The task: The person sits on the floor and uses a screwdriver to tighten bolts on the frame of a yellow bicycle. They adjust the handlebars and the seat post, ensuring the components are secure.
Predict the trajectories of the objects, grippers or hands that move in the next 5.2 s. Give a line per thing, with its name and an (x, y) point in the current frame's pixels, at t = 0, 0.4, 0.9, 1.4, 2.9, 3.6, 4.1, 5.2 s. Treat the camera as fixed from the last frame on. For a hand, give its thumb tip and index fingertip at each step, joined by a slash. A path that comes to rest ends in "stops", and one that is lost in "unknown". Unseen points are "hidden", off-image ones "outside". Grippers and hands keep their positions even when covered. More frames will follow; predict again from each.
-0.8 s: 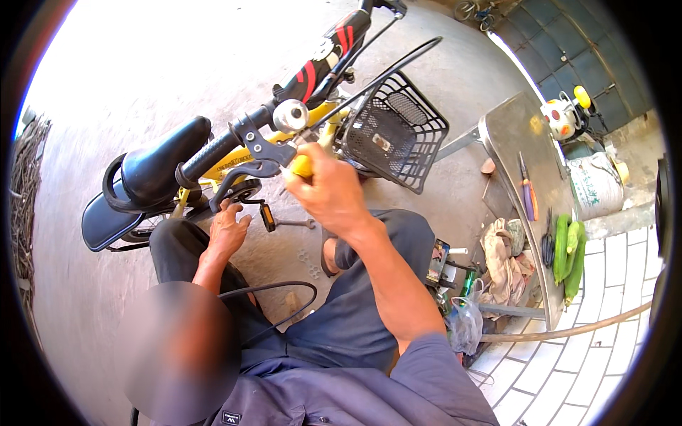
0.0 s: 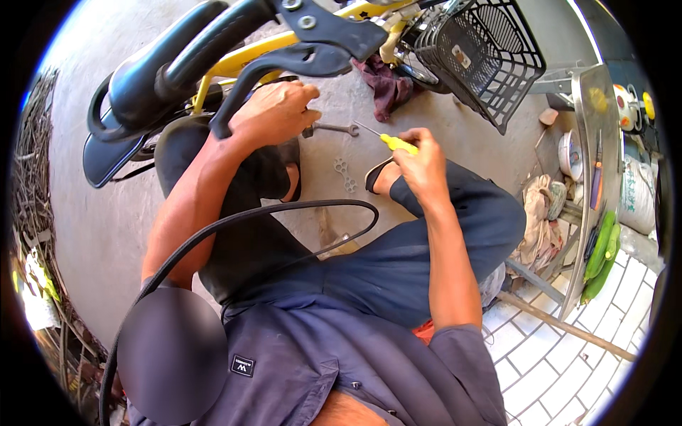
yellow-handled screwdriver: (391, 142) (344, 130) (334, 125) (347, 146) (335, 170) (327, 171) (329, 167) (469, 153)
rusty open-end wrench: (335, 129) (335, 129) (335, 129) (335, 129) (335, 129) (335, 129) (335, 129) (466, 144)
left hand: (314, 116)/(311, 99) (336, 127)/(338, 107) (363, 127)/(362, 105) (369, 130)/(369, 107) (440, 119)/(441, 99) (437, 127)/(441, 106) (438, 131)/(442, 111) (411, 142)/(409, 114)
right hand: (400, 147)/(405, 135) (356, 138)/(358, 131) (347, 135)/(349, 129) (351, 159)/(355, 155) (339, 180)/(341, 178) (333, 180)/(334, 179) (333, 178)/(337, 176) (460, 137)/(453, 142)

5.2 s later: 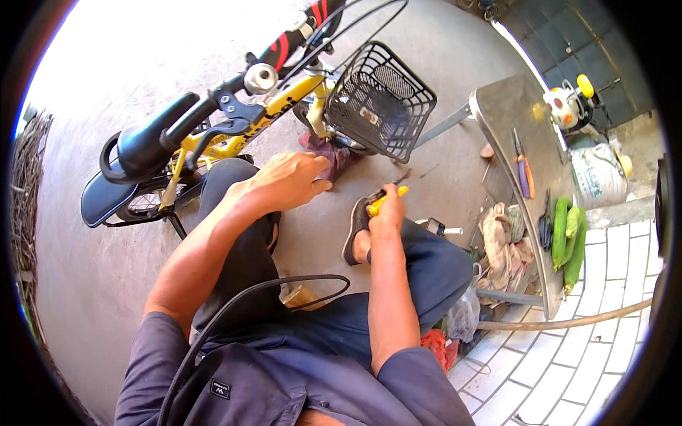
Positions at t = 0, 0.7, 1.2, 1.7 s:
yellow-handled screwdriver: (395, 194) (395, 110) (407, 123) (399, 132)
rusty open-end wrench: (390, 186) (384, 106) (364, 96) (364, 96)
flat silver multi-hole wrench: hidden (397, 153) (376, 130) (376, 130)
left hand: (325, 185)/(323, 166) (254, 164)/(250, 156) stops
right hand: (385, 183)/(380, 189) (390, 130)/(397, 136) (411, 142)/(418, 139) (412, 134)/(417, 125)

